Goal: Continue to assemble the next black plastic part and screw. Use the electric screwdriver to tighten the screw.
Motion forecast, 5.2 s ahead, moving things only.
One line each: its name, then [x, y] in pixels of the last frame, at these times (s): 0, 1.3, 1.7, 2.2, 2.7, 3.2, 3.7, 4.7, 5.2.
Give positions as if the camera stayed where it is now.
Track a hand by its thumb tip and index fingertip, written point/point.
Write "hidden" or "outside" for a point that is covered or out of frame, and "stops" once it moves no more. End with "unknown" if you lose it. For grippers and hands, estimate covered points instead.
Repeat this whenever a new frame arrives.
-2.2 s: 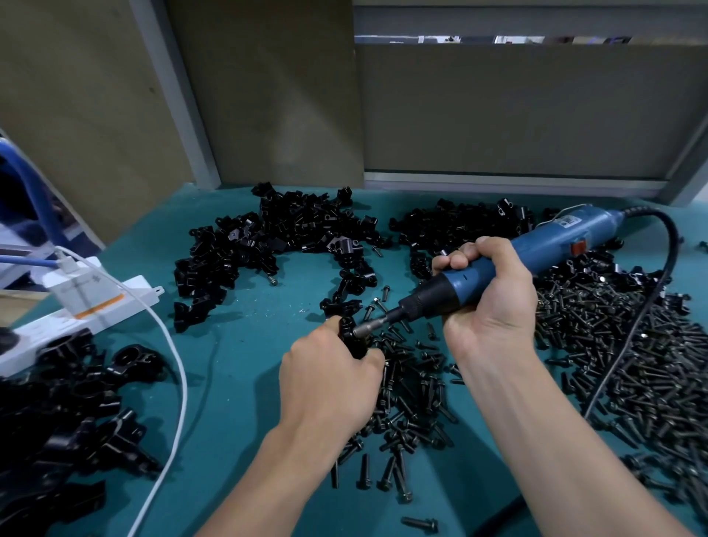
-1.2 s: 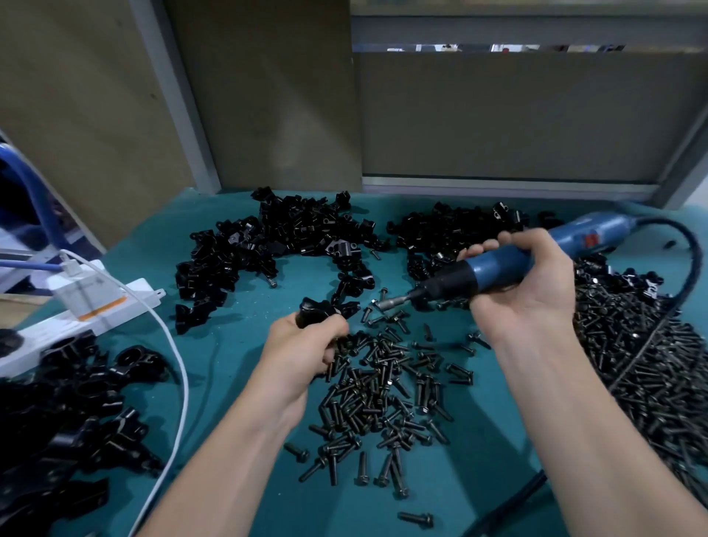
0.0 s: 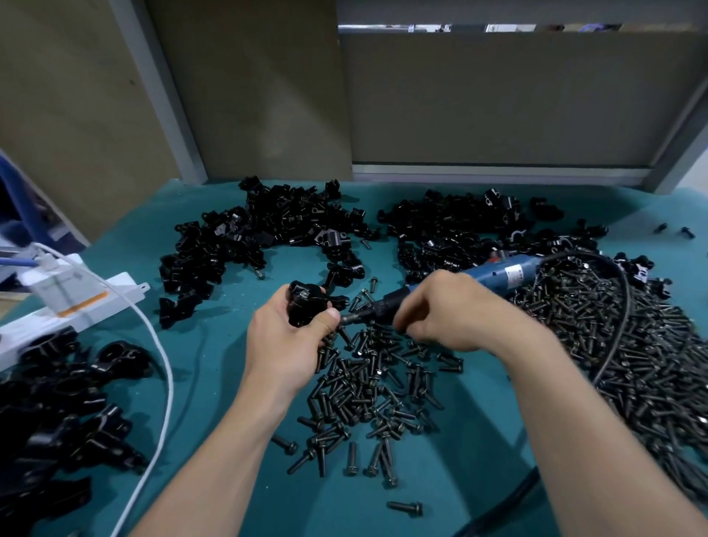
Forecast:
blue electric screwdriver: [459, 288] [459, 288] [459, 288] [459, 288] [459, 288] [459, 288] [459, 288] [420, 278] [488, 278]
black plastic clamp assembly: [308, 303] [331, 296] [329, 302] [333, 305] [335, 310] [332, 310] [338, 308] [323, 298] [325, 306]
dark metal screw: hidden [358, 289] [349, 290] [356, 295] [357, 298] [356, 297] [349, 296] [336, 295] [340, 310]
left hand: [334, 308]/[325, 306] [364, 308]/[356, 290] [364, 318]/[358, 299] [365, 325]/[357, 308] [365, 330]/[358, 311] [355, 327]/[354, 310] [360, 324]/[357, 311] [344, 305]/[329, 302] [346, 332]/[336, 330]
right hand: [413, 326]/[394, 330] [365, 289]/[364, 292] [349, 283]/[362, 304] [362, 280]/[367, 304] [361, 285]/[368, 307] [356, 284]/[377, 319] [356, 276]/[381, 320] [421, 273]/[427, 274] [476, 246]/[491, 250]

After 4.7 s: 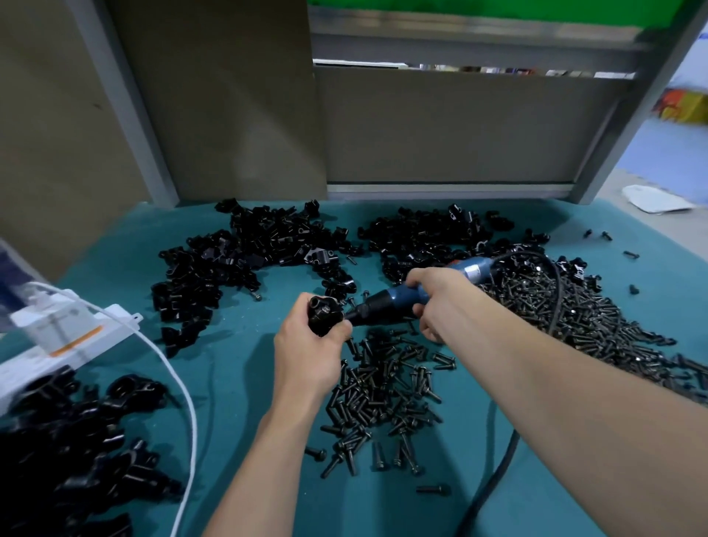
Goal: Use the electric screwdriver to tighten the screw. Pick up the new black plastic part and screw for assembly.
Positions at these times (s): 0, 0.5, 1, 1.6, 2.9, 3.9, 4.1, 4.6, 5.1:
blue electric screwdriver: [420, 291] [475, 289] [475, 266] [469, 258] [465, 257] [462, 265] [449, 273] [438, 281] [405, 295]
black plastic clamp assembly: [324, 314] [330, 322] [341, 329] [331, 334] [327, 326] [348, 342] [344, 344] [287, 314] [298, 313]
dark metal screw: [336, 311] [344, 324] [358, 332] [347, 340] hidden hidden hidden hidden hidden
left hand: [344, 320]/[331, 318] [352, 344]/[341, 343] [360, 352]/[343, 352] [338, 352]/[347, 348] [341, 351]/[350, 321] [347, 356]/[341, 362] [338, 356]/[334, 363] [311, 319]/[306, 302] [312, 311]/[301, 293]
right hand: [407, 285]/[412, 286] [455, 260]/[466, 262] [435, 250]/[455, 243] [418, 250]/[441, 246] [423, 244]/[444, 241] [437, 254]/[439, 239] [430, 256]/[429, 247] [428, 275]/[433, 270] [433, 274]/[438, 290]

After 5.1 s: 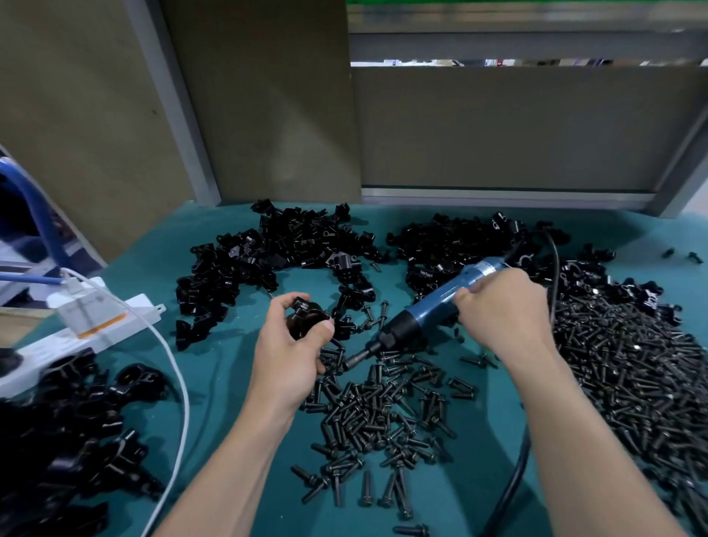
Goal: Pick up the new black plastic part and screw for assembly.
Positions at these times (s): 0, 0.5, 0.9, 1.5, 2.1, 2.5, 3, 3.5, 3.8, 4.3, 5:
blue electric screwdriver: [434, 309] [454, 312] stops
black plastic clamp assembly: [308, 319] [330, 332] [331, 320] outside hidden hidden hidden hidden hidden hidden hidden
black plastic clamp half: hidden hidden hidden hidden hidden hidden [266, 294] [316, 304] [336, 327] [352, 296] [359, 301]
left hand: [324, 318]/[312, 298] [320, 312]/[356, 322] [304, 294]/[346, 311] outside outside [240, 321]/[215, 277] [259, 321]/[224, 275] [312, 306]/[318, 285] [339, 341]/[337, 321] [360, 313]/[368, 264] [349, 338]/[365, 283]
right hand: [462, 288]/[468, 306] [352, 336]/[331, 309] [315, 335]/[305, 300] [3, 407]/outside [117, 327]/[71, 340] [263, 295]/[252, 250] [284, 294]/[278, 289] [321, 314]/[310, 311] [347, 332]/[333, 326] [354, 311]/[364, 304] [358, 317]/[369, 301]

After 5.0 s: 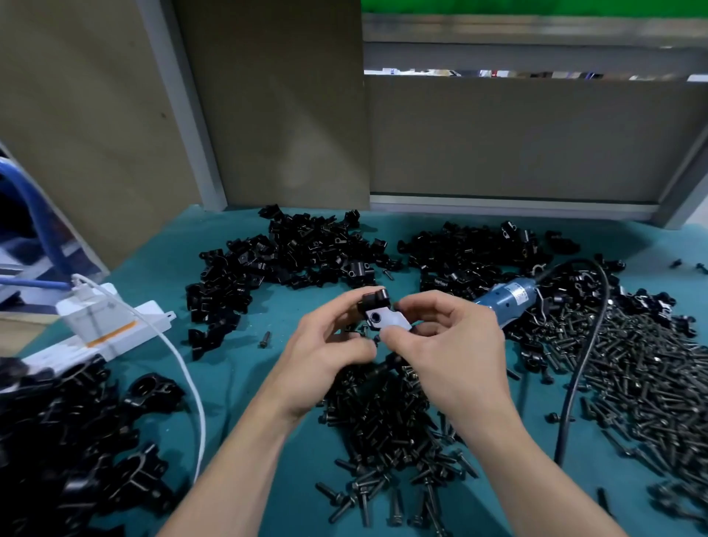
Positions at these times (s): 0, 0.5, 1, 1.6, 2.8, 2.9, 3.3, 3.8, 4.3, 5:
black plastic clamp half: [382, 311] [340, 321] [313, 316] [299, 312] [349, 330] [345, 329] [339, 325] [364, 340] [344, 321] [354, 335]
left hand: [372, 349]/[387, 292] [331, 318]/[350, 307] [322, 305]/[324, 306] [310, 303]/[313, 305] [378, 343]/[380, 350] [373, 344]/[375, 349] [364, 334]/[358, 329] [391, 348]/[383, 309] [372, 319]/[378, 320] [339, 295]/[383, 313]
right hand: [380, 328]/[393, 312] [399, 350]/[383, 336] [420, 314]/[404, 302] [443, 293]/[443, 293] [376, 327]/[366, 315] [372, 344]/[363, 319] [376, 327]/[380, 319] [381, 319]/[396, 345] [379, 344]/[373, 321] [363, 342]/[359, 311]

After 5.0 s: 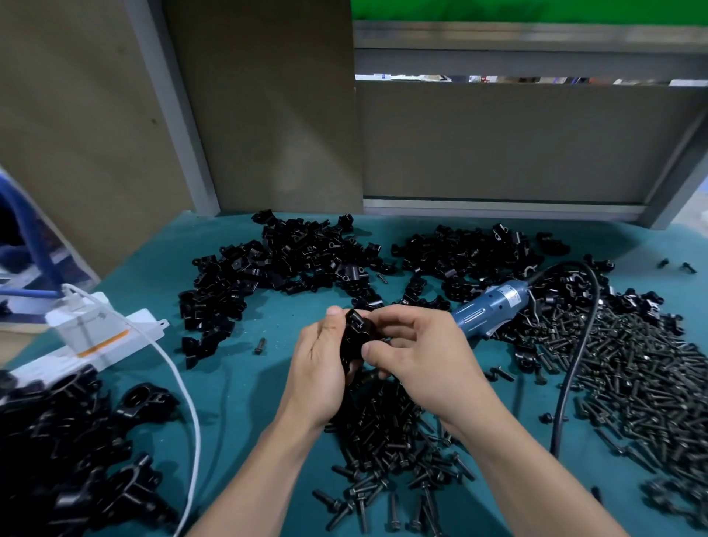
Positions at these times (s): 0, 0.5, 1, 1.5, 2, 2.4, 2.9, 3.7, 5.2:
black plastic clamp half: [351, 340] [368, 322] [364, 323] [356, 322] [353, 326] [358, 336] [360, 328] [356, 329] [362, 337]
black plastic clamp half: [361, 328] [380, 315] [378, 314] [366, 325] [366, 321] [371, 333] [371, 323] [373, 324] [378, 330]
dark metal screw: hidden hidden hidden hidden hidden [398, 317] [406, 305] [388, 325] [389, 327]
left hand: [335, 300]/[380, 317] [375, 311]/[381, 302] [377, 323]/[378, 304] [362, 317]/[353, 301] [357, 312]/[374, 313] [354, 324]/[379, 320] [364, 322]/[369, 311] [387, 332]/[374, 301] [396, 345]/[386, 314]
right hand: [359, 347]/[355, 316] [374, 336]/[375, 313] [366, 340]/[373, 315] [400, 399]/[401, 404] [402, 372]/[392, 382] [406, 335]/[395, 335] [404, 306]/[410, 303] [388, 325]/[391, 318] [395, 319]/[405, 359]

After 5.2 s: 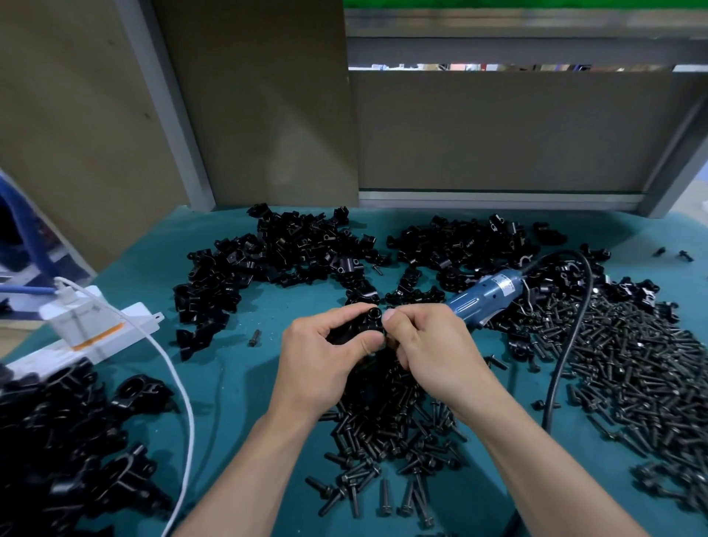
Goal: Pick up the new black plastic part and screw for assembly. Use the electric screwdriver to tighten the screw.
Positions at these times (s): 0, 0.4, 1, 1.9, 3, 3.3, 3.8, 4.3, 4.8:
blue electric screwdriver: [462, 308] [462, 308] [462, 308] [462, 308] [449, 313] [444, 319] [482, 312] [513, 294] [511, 300]
black plastic clamp half: [353, 327] [347, 323] [346, 323] [347, 325] [342, 324] [328, 311] [330, 305] [346, 325] [351, 332]
black plastic clamp half: [370, 320] [363, 315] [363, 316] [363, 317] [359, 317] [344, 303] [347, 297] [364, 318] [368, 325]
dark metal screw: [381, 317] [376, 317] [376, 317] [378, 315] [371, 317] [358, 301] [362, 293] [376, 316] [382, 332]
left hand: [387, 335]/[377, 304] [378, 326]/[369, 304] [380, 327]/[370, 306] [382, 330]/[371, 304] [371, 325]/[354, 295] [348, 310]/[324, 286] [350, 303]/[327, 280] [374, 327]/[359, 297] [377, 335]/[365, 306]
right hand: [387, 309]/[397, 348] [380, 313]/[380, 329] [384, 312]/[382, 333] [381, 307]/[388, 344] [441, 283]/[436, 328] [456, 290]/[464, 327] [487, 281]/[492, 292] [496, 263]/[513, 267] [491, 271]/[508, 277]

